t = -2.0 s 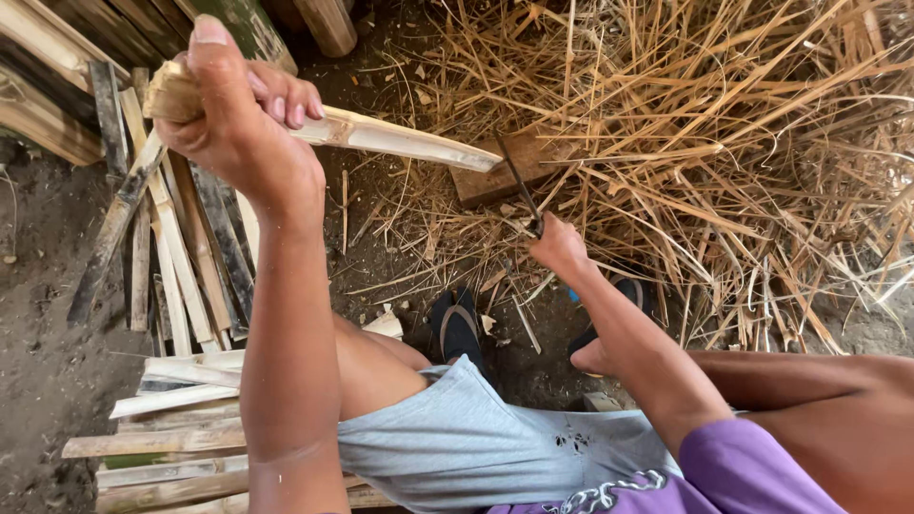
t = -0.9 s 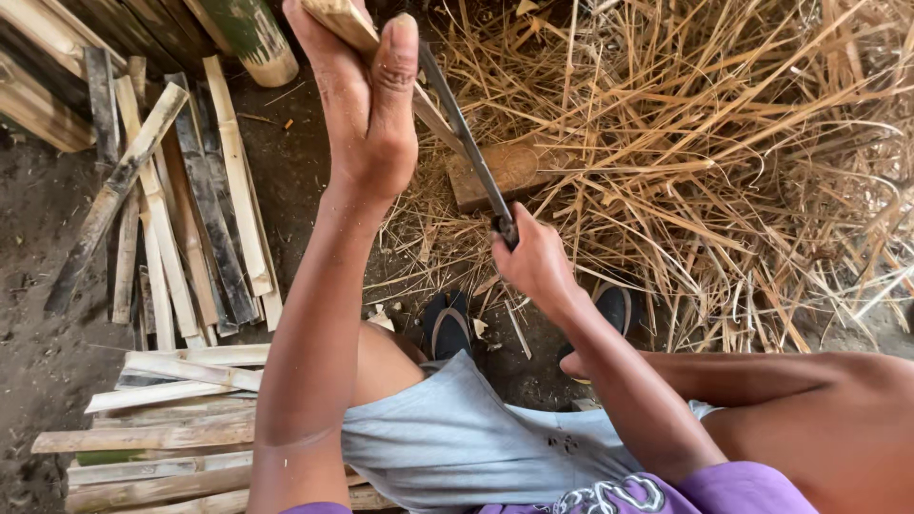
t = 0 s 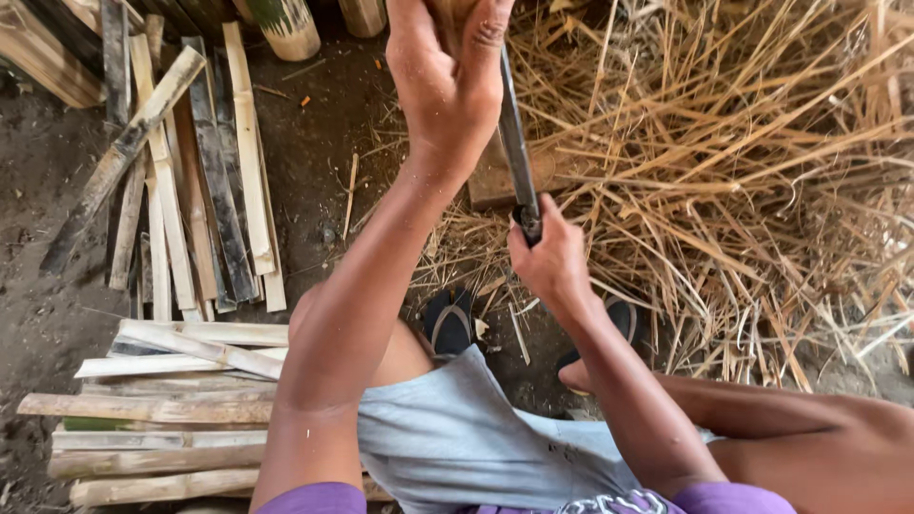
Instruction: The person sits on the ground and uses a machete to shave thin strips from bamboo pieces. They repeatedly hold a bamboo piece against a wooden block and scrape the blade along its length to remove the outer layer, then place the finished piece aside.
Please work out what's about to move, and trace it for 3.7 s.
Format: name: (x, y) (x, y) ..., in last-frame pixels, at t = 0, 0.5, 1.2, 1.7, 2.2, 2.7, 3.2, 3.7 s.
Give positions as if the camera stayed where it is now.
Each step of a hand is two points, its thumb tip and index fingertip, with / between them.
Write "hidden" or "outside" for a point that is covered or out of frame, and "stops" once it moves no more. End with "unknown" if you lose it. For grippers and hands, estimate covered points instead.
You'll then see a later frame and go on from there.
machete with blue handle: (517, 154) (512, 188) (461, 178) (239, 371) (231, 382) (247, 284) (275, 268) (312, 244)
split bamboo slat: (460, 36) (441, 97) (368, 109) outside (133, 470) stops
pale split bamboo slat: (249, 148) (249, 148) (249, 148) (249, 148) (249, 148) (249, 148) (249, 148) (132, 241)
left hand: (489, 2)/(468, 5) outside/(393, 5) (368, 90)/(363, 86) (206, 403)/(169, 428) (238, 415)/(222, 419) (261, 318)/(263, 315) (265, 272)/(252, 269) (266, 264)/(250, 263)
right hand: (513, 222)/(522, 216) (522, 239)/(533, 232) (464, 237)/(473, 233) (311, 385)/(311, 365) (306, 407)/(310, 394) (295, 349)/(302, 337) (318, 314)/(327, 306) (349, 299)/(361, 292)

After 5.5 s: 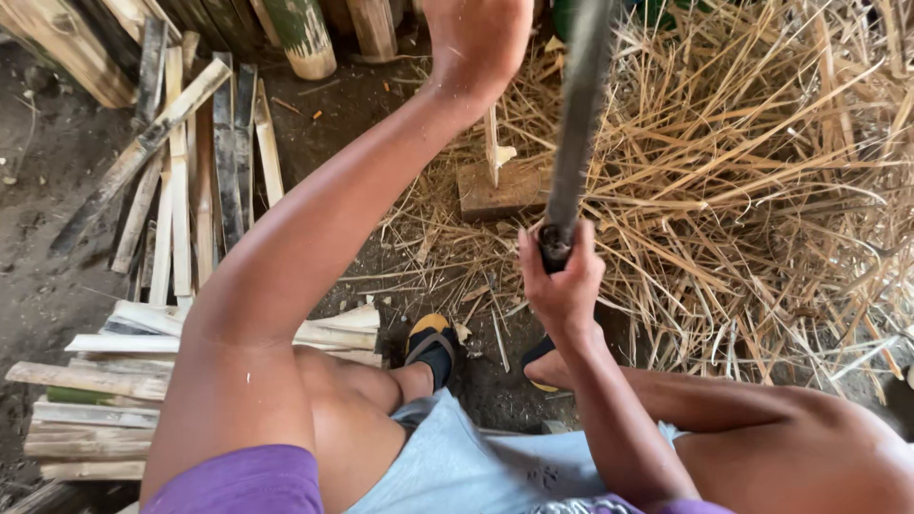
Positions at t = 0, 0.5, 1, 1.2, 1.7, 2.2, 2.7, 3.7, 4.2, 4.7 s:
machete with blue handle: (577, 136) (515, 165) (481, 162) (464, 160) (458, 161) (462, 149) (455, 150) (494, 190) (496, 198) (507, 204)
pale split bamboo slat: (491, 128) (481, 121) (467, 111) (463, 132) (463, 142) (459, 125) (445, 119) (417, 109) (406, 105) (425, 113)
right hand: (530, 246)/(547, 246) (511, 253)/(525, 252) (501, 265)/(518, 253) (489, 266)/(511, 237) (483, 265)/(502, 252) (484, 254)/(500, 240) (486, 238)/(504, 206) (491, 240)/(509, 210) (493, 257)/(516, 226) (509, 255)/(516, 255)

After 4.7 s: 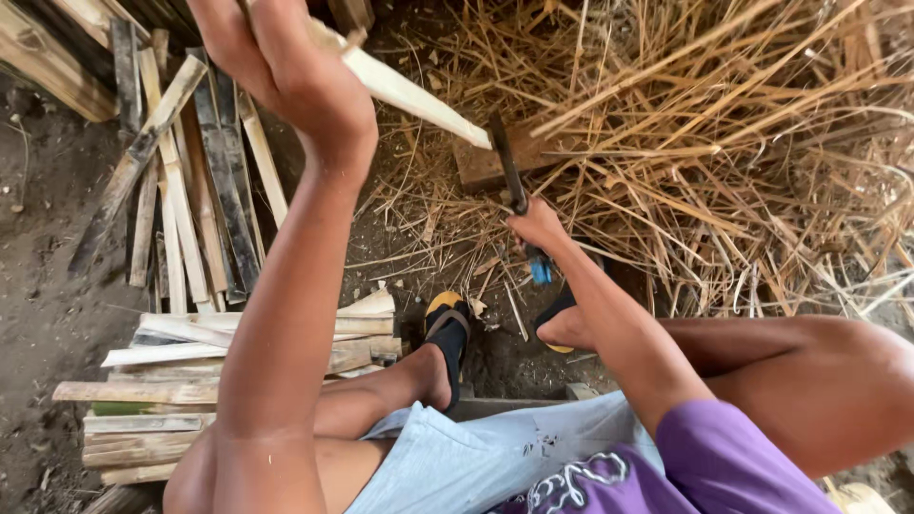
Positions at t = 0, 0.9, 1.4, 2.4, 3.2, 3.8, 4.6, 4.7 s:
machete with blue handle: (507, 168) (454, 140) (484, 133) (490, 159) (532, 169) (449, 124) (472, 143) (446, 125)
pale split bamboo slat: (388, 86) (431, 128) (417, 103) (351, 96) (417, 80) (426, 114) (354, 113) (352, 96)
left hand: outside (383, 113)/(359, 110) (356, 67)/(347, 42) (206, 6)/(226, 10) (299, 47)/outside (293, 60)/(361, 102) (163, 57)/(246, 80) (147, 46)/(234, 73)
right hand: (515, 222)/(523, 221) (481, 225)/(501, 195) (493, 208)/(510, 184) (506, 214)/(520, 193) (544, 241)/(550, 227) (486, 251)/(506, 236) (508, 222)/(516, 204) (504, 222)/(514, 202)

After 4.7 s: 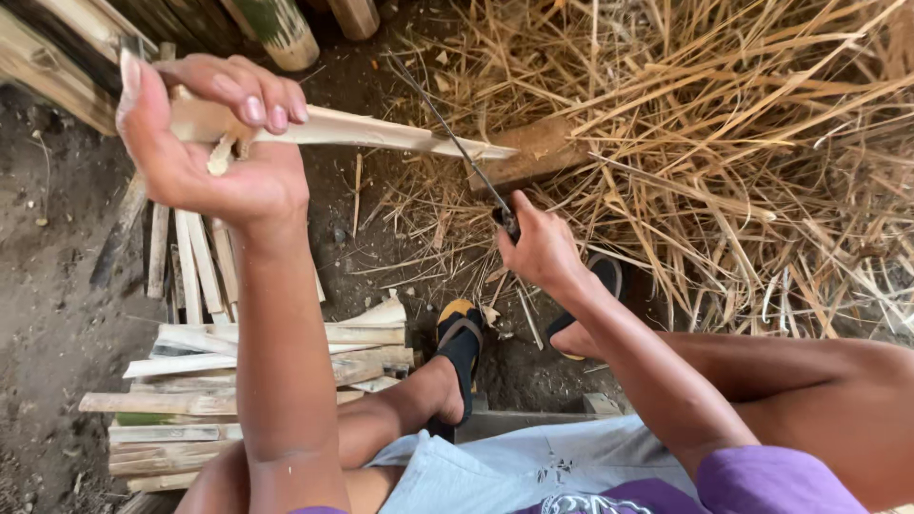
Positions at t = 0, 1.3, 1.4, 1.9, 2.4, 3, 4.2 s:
machete with blue handle: (454, 140) (479, 149) (446, 139) (525, 192) (462, 147) (441, 153) (481, 135)
pale split bamboo slat: (350, 130) (340, 149) (346, 139) (341, 134) (414, 129) (357, 118) (432, 110)
left hand: (144, 98)/(231, 117) (132, 134)/(221, 131) (138, 122)/(232, 128) (187, 89)/(232, 55) (388, 72)/(344, 70) (309, 43)/(275, 40) (399, 13)/outside
right hand: (515, 236)/(526, 215) (504, 228)/(513, 213) (492, 227)/(500, 212) (536, 252)/(551, 235) (496, 253)/(510, 239) (501, 248)/(511, 233) (506, 230)/(516, 219)

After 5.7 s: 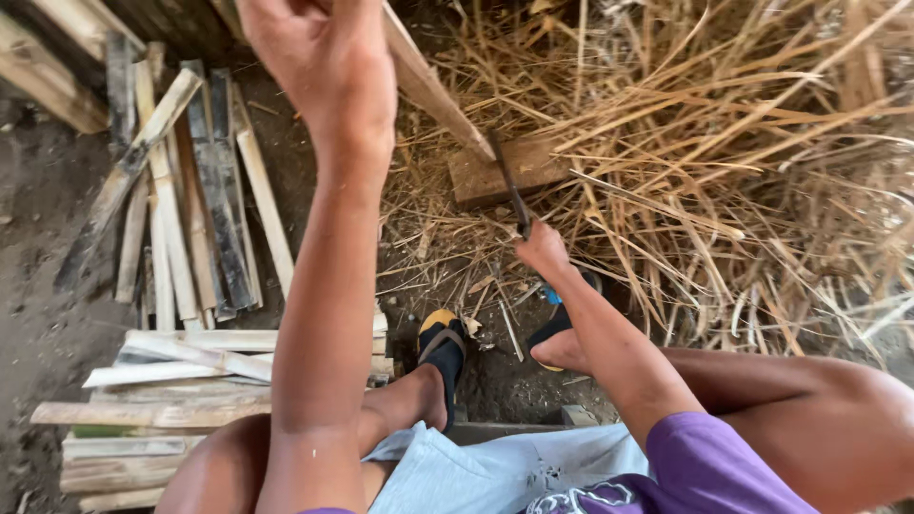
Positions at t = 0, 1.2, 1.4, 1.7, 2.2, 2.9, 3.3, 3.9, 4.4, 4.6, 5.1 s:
machete with blue handle: (508, 183) (513, 188) (447, 142) (464, 149) (459, 141) (516, 167) (514, 173) (498, 160) (466, 152) (506, 176) (511, 179)
pale split bamboo slat: (417, 79) (401, 99) (390, 102) (377, 106) (368, 89) (436, 79) (430, 92) (392, 99) (364, 90) (376, 95) (387, 92)
left hand: outside (343, 16)/(353, 30) (299, 13)/(340, 50) (281, 17)/(317, 48) outside/(316, 14) outside outside (304, 5)/outside (268, 14)/(293, 10) (285, 19)/(321, 31) (293, 12)/(327, 32)
right hand: (522, 242)/(536, 225) (517, 251)/(530, 248) (483, 233)/(495, 218) (495, 242)/(505, 231) (500, 240)/(513, 222) (516, 222)/(540, 193) (517, 235)/(534, 214) (507, 235)/(517, 224) (494, 236)/(509, 214) (508, 228)/(523, 202) (513, 236)/(538, 209)

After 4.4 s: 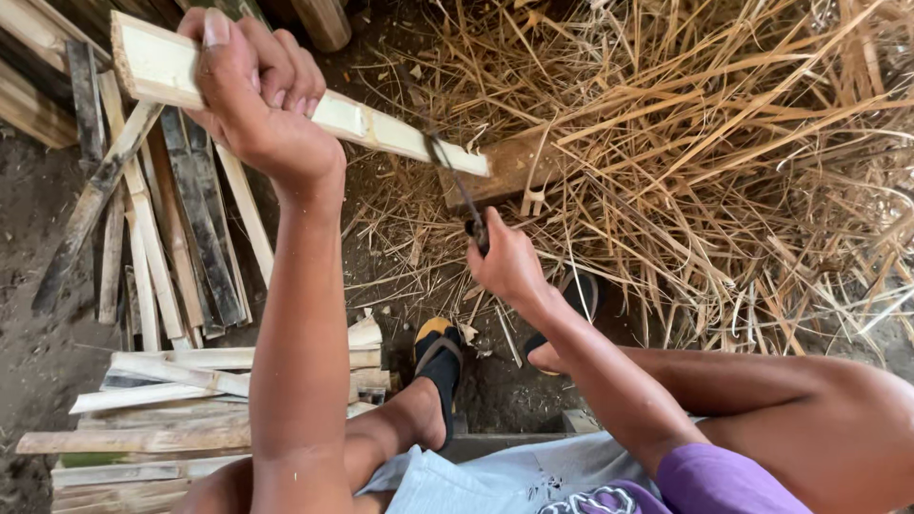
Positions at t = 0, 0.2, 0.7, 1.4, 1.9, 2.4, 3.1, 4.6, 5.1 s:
machete with blue handle: (447, 164) (489, 185) (494, 187) (512, 177) (459, 167) (492, 182) (505, 191) (499, 184) (501, 165)
pale split bamboo slat: (336, 116) (347, 120) (358, 118) (368, 101) (374, 120) (360, 114) (348, 123) (399, 88) (438, 111)
left hand: (231, 44)/(257, 38) (248, 50)/(287, 59) (255, 43)/(293, 60) (277, 54)/(319, 45) (297, 31)/(328, 67) (262, 13)/(300, 61) (257, 20)/(282, 79) outside outside/(387, 43)
right hand: (479, 247)/(493, 224) (493, 237)/(507, 210) (499, 244)/(523, 216) (511, 245)/(515, 236) (490, 250)/(502, 233) (500, 248)/(513, 229) (512, 258)/(532, 232) (519, 244)/(530, 234) (517, 236)/(528, 223)

